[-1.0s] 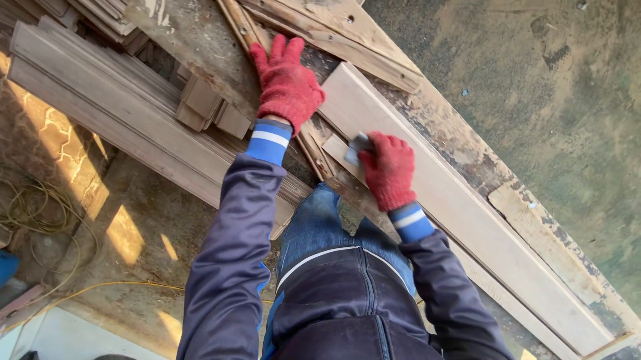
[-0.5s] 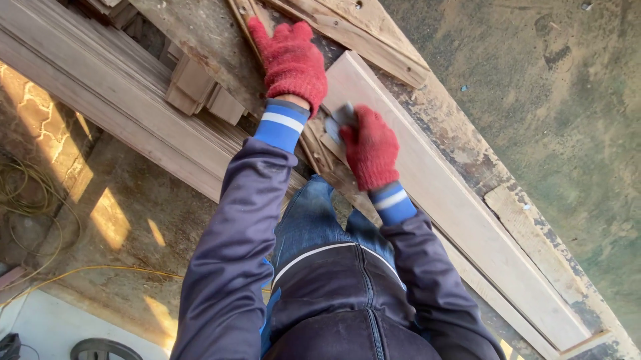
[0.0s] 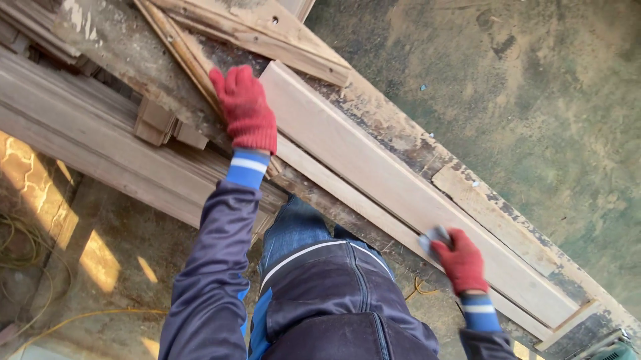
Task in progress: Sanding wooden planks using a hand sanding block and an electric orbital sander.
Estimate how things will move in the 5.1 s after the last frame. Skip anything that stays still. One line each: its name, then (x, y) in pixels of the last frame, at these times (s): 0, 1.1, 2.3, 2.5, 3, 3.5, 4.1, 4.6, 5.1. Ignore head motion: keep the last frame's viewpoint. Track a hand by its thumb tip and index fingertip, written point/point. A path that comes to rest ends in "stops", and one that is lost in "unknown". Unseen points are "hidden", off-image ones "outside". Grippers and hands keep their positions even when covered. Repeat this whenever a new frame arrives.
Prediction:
small grey sanding block: (433, 240) (349, 120) (418, 177) (498, 234) (435, 193) (453, 209) (529, 273) (491, 241) (473, 265)
left hand: (244, 76)/(250, 78) (299, 102)/(270, 77) (292, 96)/(266, 70) (312, 112)/(285, 90) (396, 170)/(375, 146) (397, 171)/(375, 148) (399, 174)/(377, 148) (398, 174)/(378, 149) (394, 166)/(387, 134)
right hand: (435, 244)/(444, 233) (343, 123)/(353, 120) (416, 185)/(414, 175) (497, 243)/(500, 236) (437, 203)/(435, 198) (458, 220)/(454, 217) (529, 283)/(527, 275) (502, 259)/(491, 248) (473, 271)/(479, 268)

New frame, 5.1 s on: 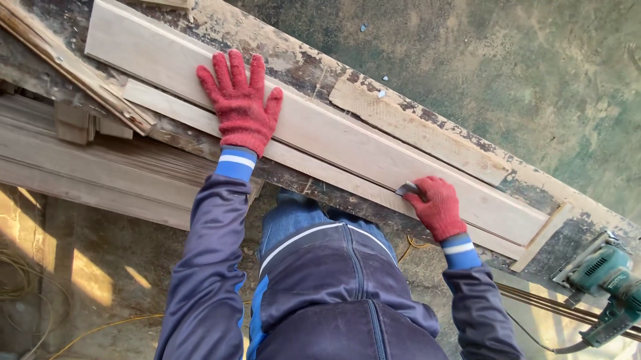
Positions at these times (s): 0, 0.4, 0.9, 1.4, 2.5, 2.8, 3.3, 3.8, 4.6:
small grey sanding block: (407, 189) (377, 178) (369, 172) (524, 203) (498, 195) (525, 208) (440, 209) (436, 211) (518, 245)
left hand: (279, 90)/(257, 52) (281, 89)/(258, 51) (282, 87)/(261, 49) (326, 105)/(314, 66) (434, 159)/(424, 129) (434, 161)/(421, 131) (435, 158)/(421, 129) (430, 158)/(420, 127) (429, 160)/(420, 130)
right hand: (408, 195)/(413, 190) (373, 181)/(379, 179) (369, 177)/(375, 171) (519, 207)/(524, 203) (501, 202)/(503, 196) (532, 215)/(532, 210) (450, 214)/(444, 214) (444, 215)/(440, 216) (531, 256)/(525, 254)

